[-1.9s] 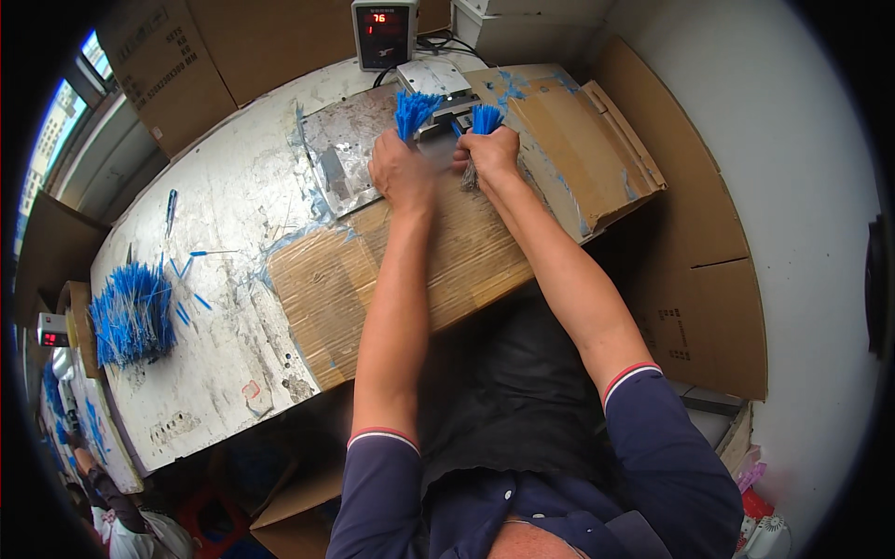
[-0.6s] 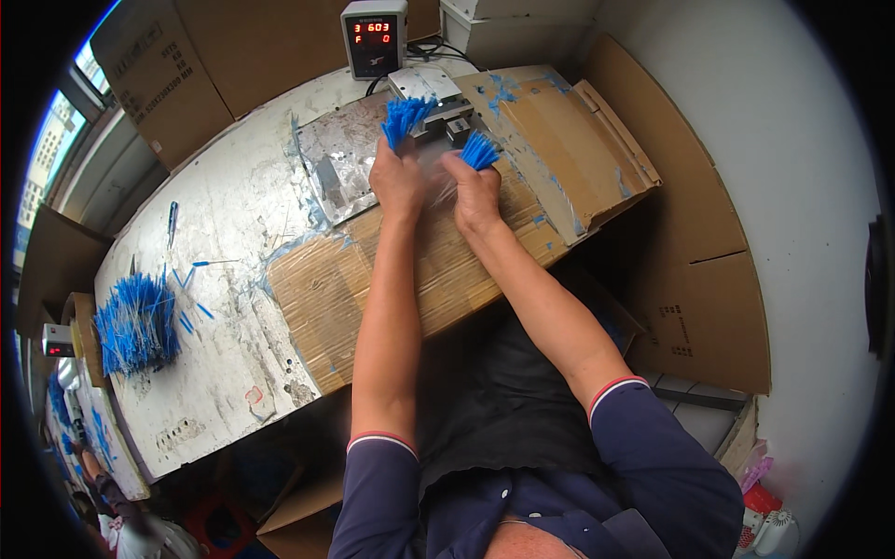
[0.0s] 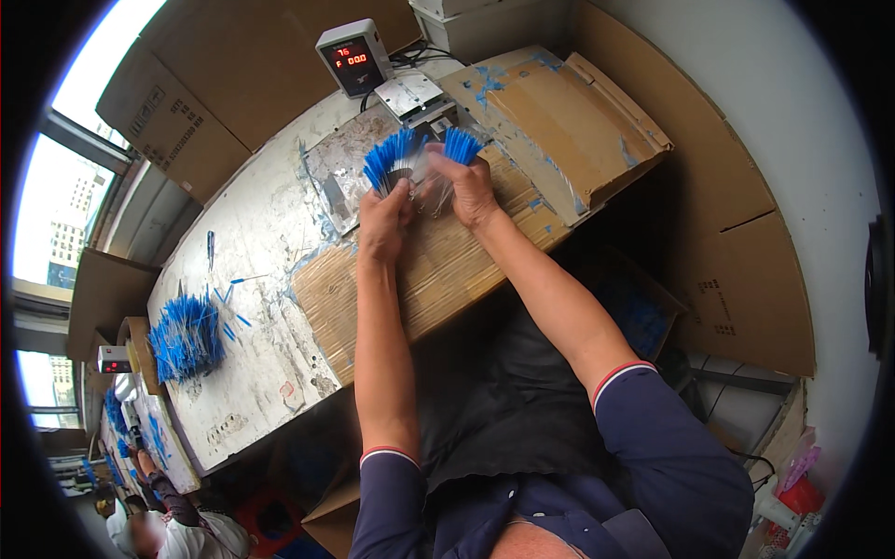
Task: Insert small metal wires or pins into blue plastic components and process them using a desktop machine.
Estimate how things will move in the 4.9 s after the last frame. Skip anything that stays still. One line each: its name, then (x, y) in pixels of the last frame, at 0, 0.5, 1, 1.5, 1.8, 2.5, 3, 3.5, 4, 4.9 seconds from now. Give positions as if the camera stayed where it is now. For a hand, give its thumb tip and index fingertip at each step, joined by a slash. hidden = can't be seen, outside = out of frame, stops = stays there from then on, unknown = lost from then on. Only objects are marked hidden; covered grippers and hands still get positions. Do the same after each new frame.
bundle of blue-tipped metal wires: (387, 166) (394, 177) (385, 183) (365, 184) (381, 161) (373, 159) (368, 157) (365, 158) (412, 141) (403, 136)
bundle of blue-tipped metal wires: (456, 158) (445, 164) (440, 168) (433, 170) (429, 175) (451, 167) (463, 135) (462, 136) (471, 141) (451, 159)
left hand: (405, 180)/(407, 182) (412, 191)/(415, 195) (410, 196)/(411, 198) (390, 188)/(394, 192) (410, 172)/(407, 174) (401, 164)/(401, 169) (385, 162)/(388, 164) (377, 165)/(371, 166) (408, 159)/(403, 156) (404, 150)/(397, 147)
right hand: (435, 154)/(434, 150) (425, 167)/(425, 166) (417, 180)/(415, 166) (419, 180)/(414, 177) (414, 187)/(412, 181) (432, 174)/(435, 172) (444, 148)/(451, 143) (442, 144)/(449, 140) (451, 146)/(456, 141) (434, 169)/(435, 165)

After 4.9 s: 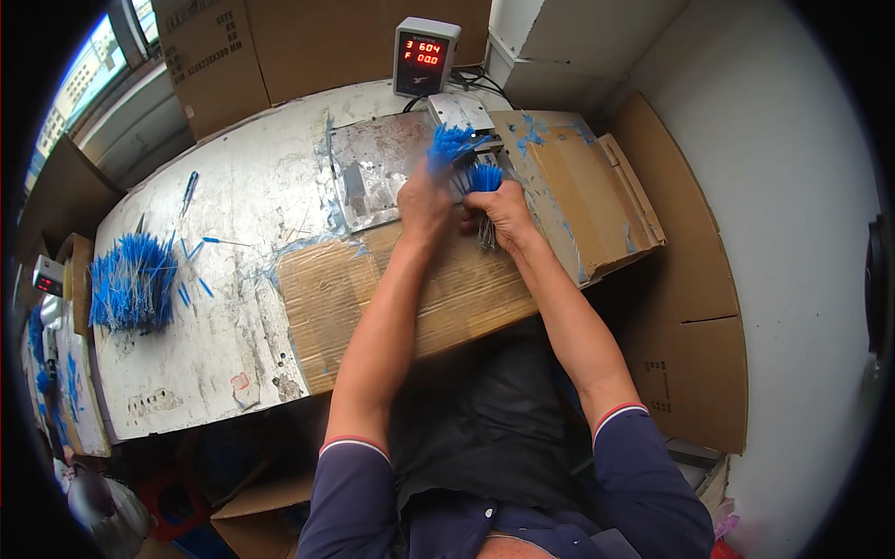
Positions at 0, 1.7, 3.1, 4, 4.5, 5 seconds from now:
bundle of blue-tipped metal wires: (446, 152) (450, 154) (435, 151) (450, 158) (445, 150) (427, 148)
bundle of blue-tipped metal wires: (485, 193) (505, 183) (508, 176) (505, 186) (480, 197) (507, 185)
right hand: (466, 197)/(467, 193) (484, 173)/(490, 174) (485, 170)/(486, 177) (485, 184)/(487, 181) (462, 199)/(462, 195) (483, 184)/(488, 182)

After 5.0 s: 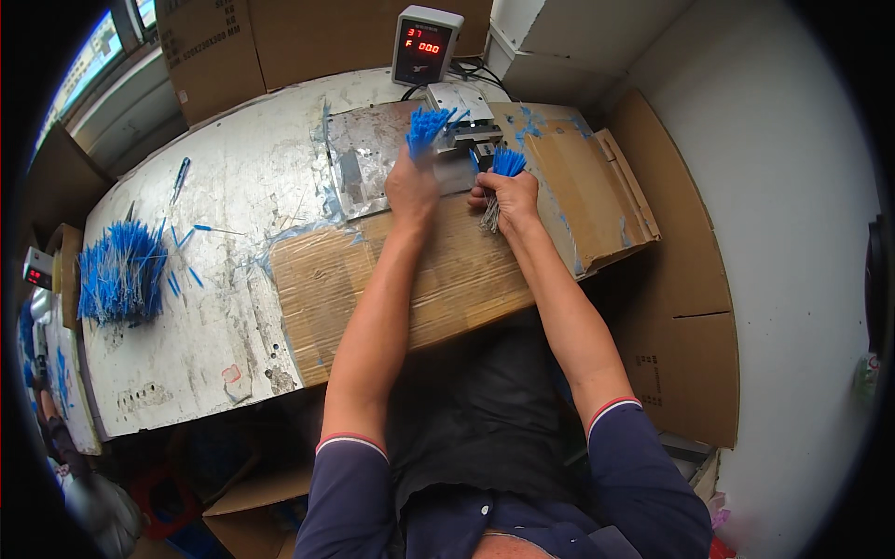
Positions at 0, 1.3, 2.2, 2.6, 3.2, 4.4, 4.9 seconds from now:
bundle of blue-tipped metal wires: (424, 137) (451, 147) (434, 139) (451, 146) (450, 146) (447, 173) (417, 144)
left hand: (426, 154)/(423, 148) (434, 168)/(434, 157) (421, 153)/(419, 149) (434, 164)/(433, 163) (429, 170)/(427, 164) (451, 199)/(453, 199) (444, 170)/(447, 160)
right hand: (479, 174)/(484, 172) (480, 177)/(486, 171) (480, 162)/(485, 161) (485, 159)/(487, 159) (493, 160)/(492, 162) (488, 169)/(489, 174) (493, 172)/(485, 165)

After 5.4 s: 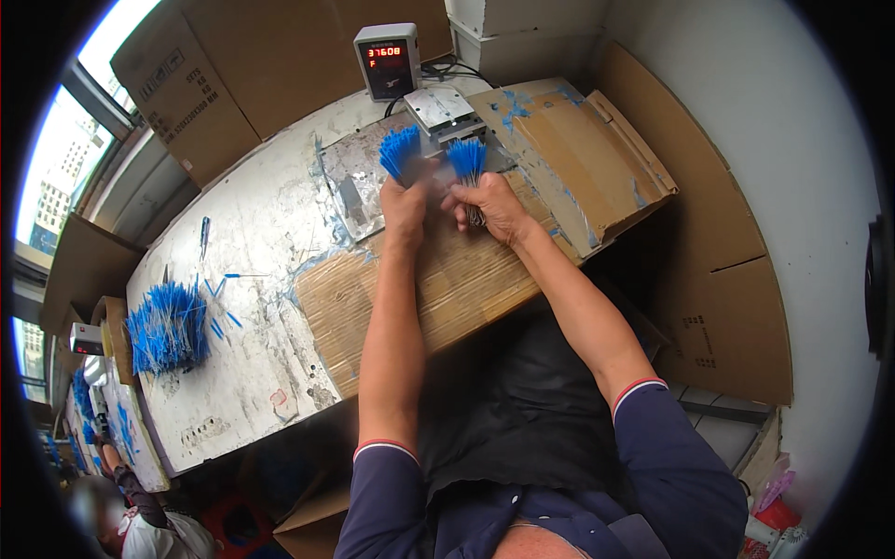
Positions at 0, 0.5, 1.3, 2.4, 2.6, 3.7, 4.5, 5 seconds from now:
bundle of blue-tipped metal wires: (400, 155) (406, 156) (392, 158) (400, 156) (426, 153) (408, 150) (435, 152) (404, 150)
bundle of blue-tipped metal wires: (468, 172) (472, 177) (472, 175) (491, 156) (498, 158) (492, 149) (498, 163) (492, 153)
left hand: (430, 166)/(431, 164) (443, 170)/(434, 170) (428, 162)/(420, 167) (407, 164)/(400, 162) (423, 171)/(420, 165) (409, 164)/(403, 165) (425, 171)/(421, 167) (407, 168)/(402, 168)
right hand: (457, 182)/(454, 181) (457, 191)/(454, 196) (454, 190)/(456, 188) (473, 165)/(476, 168) (478, 163)/(481, 167) (471, 161)/(478, 159) (473, 170)/(484, 167) (469, 163)/(474, 164)

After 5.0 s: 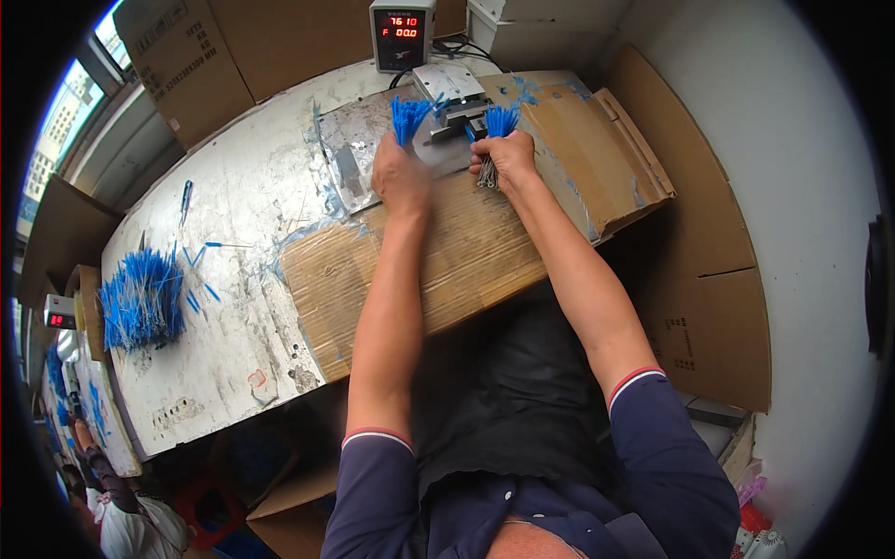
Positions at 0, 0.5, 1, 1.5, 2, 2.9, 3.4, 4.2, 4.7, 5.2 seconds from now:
bundle of blue-tipped metal wires: (407, 123) (424, 123) (434, 125) (443, 130) (399, 119) (430, 125) (434, 127) (413, 122) (434, 126) (442, 127)
left hand: (408, 142)/(403, 142) (421, 137)/(413, 137) (428, 143)/(422, 140) (429, 147)/(427, 144) (406, 138)/(399, 135) (425, 143)/(418, 140) (424, 146)/(422, 141) (409, 139)/(405, 138) (425, 143)/(419, 141) (423, 146)/(424, 141)

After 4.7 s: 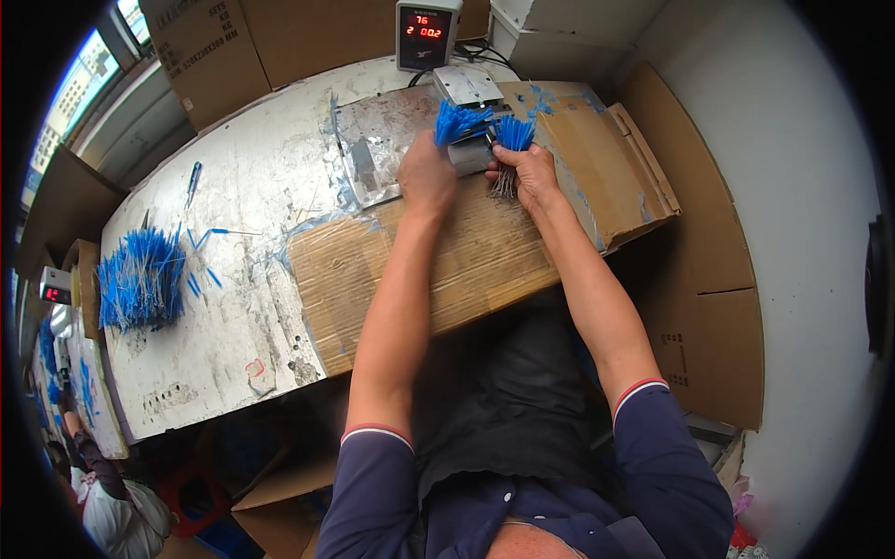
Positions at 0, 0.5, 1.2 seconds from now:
bundle of blue-tipped metal wires: (453, 127) (461, 129) (433, 121)

